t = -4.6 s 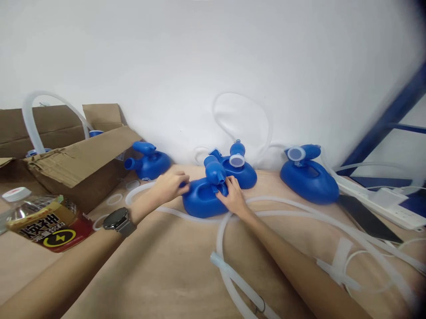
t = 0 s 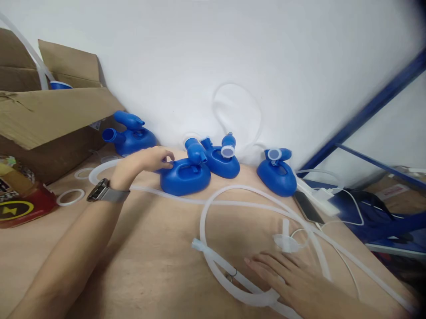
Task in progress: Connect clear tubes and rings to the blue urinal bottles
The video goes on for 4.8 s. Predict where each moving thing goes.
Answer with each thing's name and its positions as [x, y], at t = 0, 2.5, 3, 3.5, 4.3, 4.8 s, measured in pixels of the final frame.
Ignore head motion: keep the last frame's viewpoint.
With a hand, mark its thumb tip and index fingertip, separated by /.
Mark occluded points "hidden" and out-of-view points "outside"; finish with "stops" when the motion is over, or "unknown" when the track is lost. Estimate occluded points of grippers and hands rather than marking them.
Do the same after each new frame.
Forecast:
clear corrugated tube: [246, 205] hidden hidden hidden [212, 80] [219, 88]
clear corrugated tube: [206, 208] [295, 202] [284, 202] [223, 191] [209, 197] [209, 197]
metal wire clamp ring: [232, 275] hidden hidden hidden hidden [183, 208]
right hand: [269, 313]/[250, 272] [313, 222]/[308, 213] [303, 223]/[296, 214] [280, 230]/[273, 214] [299, 161]/[281, 165] [268, 123]/[274, 123]

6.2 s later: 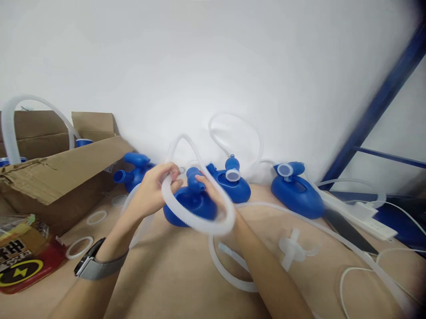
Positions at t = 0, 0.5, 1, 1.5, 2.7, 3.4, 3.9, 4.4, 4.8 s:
blue funnel cup with handle: [194, 180] [192, 181] [204, 172] [215, 158] [229, 157] stops
clear corrugated tube: [206, 228] [203, 215] [200, 214] [201, 262] [198, 280] [197, 289] [201, 272] [204, 253] [204, 244]
left hand: [183, 181]/[174, 182] [178, 183]/[180, 194] [174, 188]/[172, 152] [193, 181]/[189, 181] [191, 185]/[188, 188] [195, 183]/[191, 188] [181, 183]/[192, 174] [189, 186]/[192, 179] [188, 185]/[195, 175]

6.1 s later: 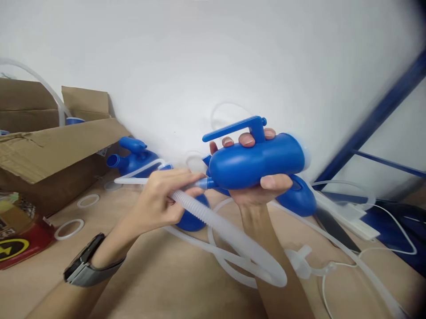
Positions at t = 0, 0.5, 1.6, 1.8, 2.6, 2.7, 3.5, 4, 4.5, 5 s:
blue funnel cup with handle: [257, 161] [240, 162] [245, 157] [245, 157] [245, 158] [245, 157] [284, 149] [297, 151] [288, 150] [259, 157]
clear corrugated tube: [223, 254] [221, 276] [224, 284] [224, 283] [245, 243] [245, 244] [250, 258] [192, 288] [194, 298] [241, 295]
metal wire clamp ring: hidden hidden hidden hidden hidden hidden [204, 165] [212, 160] [203, 171] [204, 180]
left hand: [202, 188]/[211, 182] [200, 183]/[201, 172] [200, 181]/[200, 175] [198, 181]/[201, 172] [201, 184]/[205, 188] [203, 184]/[203, 193] [209, 196]/[222, 181] [212, 169]/[216, 171] [210, 175]/[209, 198] [215, 190]/[208, 213]
right hand: [275, 174]/[267, 139] [240, 159]/[248, 144] [248, 140]/[246, 142] unknown

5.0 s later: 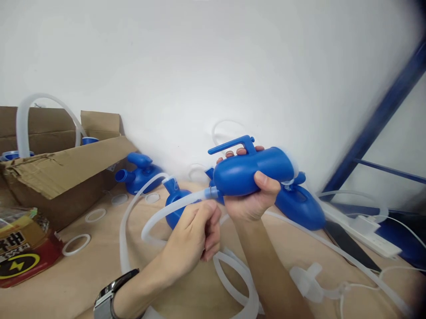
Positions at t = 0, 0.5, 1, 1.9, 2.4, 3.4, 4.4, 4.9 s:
blue urinal bottle: [180, 209] [180, 209] [180, 209] [180, 209] [180, 209] [194, 216] [219, 164] [266, 150]
blue funnel cup with handle: [254, 172] [256, 171] [258, 168] [255, 168] [257, 167] [200, 173] [251, 138] [326, 132]
clear corrugated tube: [243, 310] [228, 313] [193, 307] [243, 295] [236, 309] [213, 271] [196, 262] [147, 217]
metal wire clamp ring: [206, 194] [210, 191] [217, 192] [219, 200] [216, 202] hidden hidden [345, 115]
left hand: [216, 203]/[210, 226] [217, 197]/[220, 222] [209, 192]/[207, 198] [217, 205]/[207, 223] [219, 203]/[207, 226] [187, 179]/[182, 190] [154, 223]/[162, 173] [154, 162]/[108, 115]
right hand: [257, 171]/[259, 150] [260, 168]/[261, 158] [264, 159]/[261, 147] [261, 154]/[253, 145] [260, 159]/[254, 142] [195, 209]/[199, 201] [237, 156]/[240, 161] [291, 149]/[291, 156]

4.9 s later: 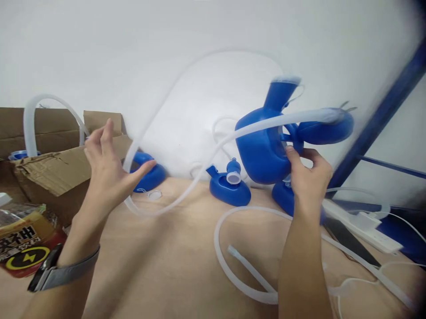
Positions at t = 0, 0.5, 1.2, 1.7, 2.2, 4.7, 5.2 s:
blue urinal bottle: [264, 146] [226, 165] [200, 192] [200, 187] [201, 189] [203, 200] [203, 200]
blue funnel cup with handle: [324, 128] [248, 132] [205, 168] [202, 165] [203, 167] [207, 173] [207, 173]
clear corrugated tube: [150, 213] [184, 265] [194, 264] [207, 248] [210, 245] [203, 244] [203, 244]
metal wire clamp ring: [343, 111] [225, 128] [192, 165] hidden hidden hidden hidden
left hand: [155, 159]/[110, 114] [183, 185]/[178, 177] [188, 205]/[186, 211] [183, 203]/[184, 207] [184, 204]/[184, 208] [160, 194]/[160, 194] [135, 169]/[114, 164]
right hand: [289, 146]/[290, 153] [236, 149]/[240, 154] [201, 182]/[206, 180] [202, 182]/[204, 172] [201, 185]/[204, 174] unknown

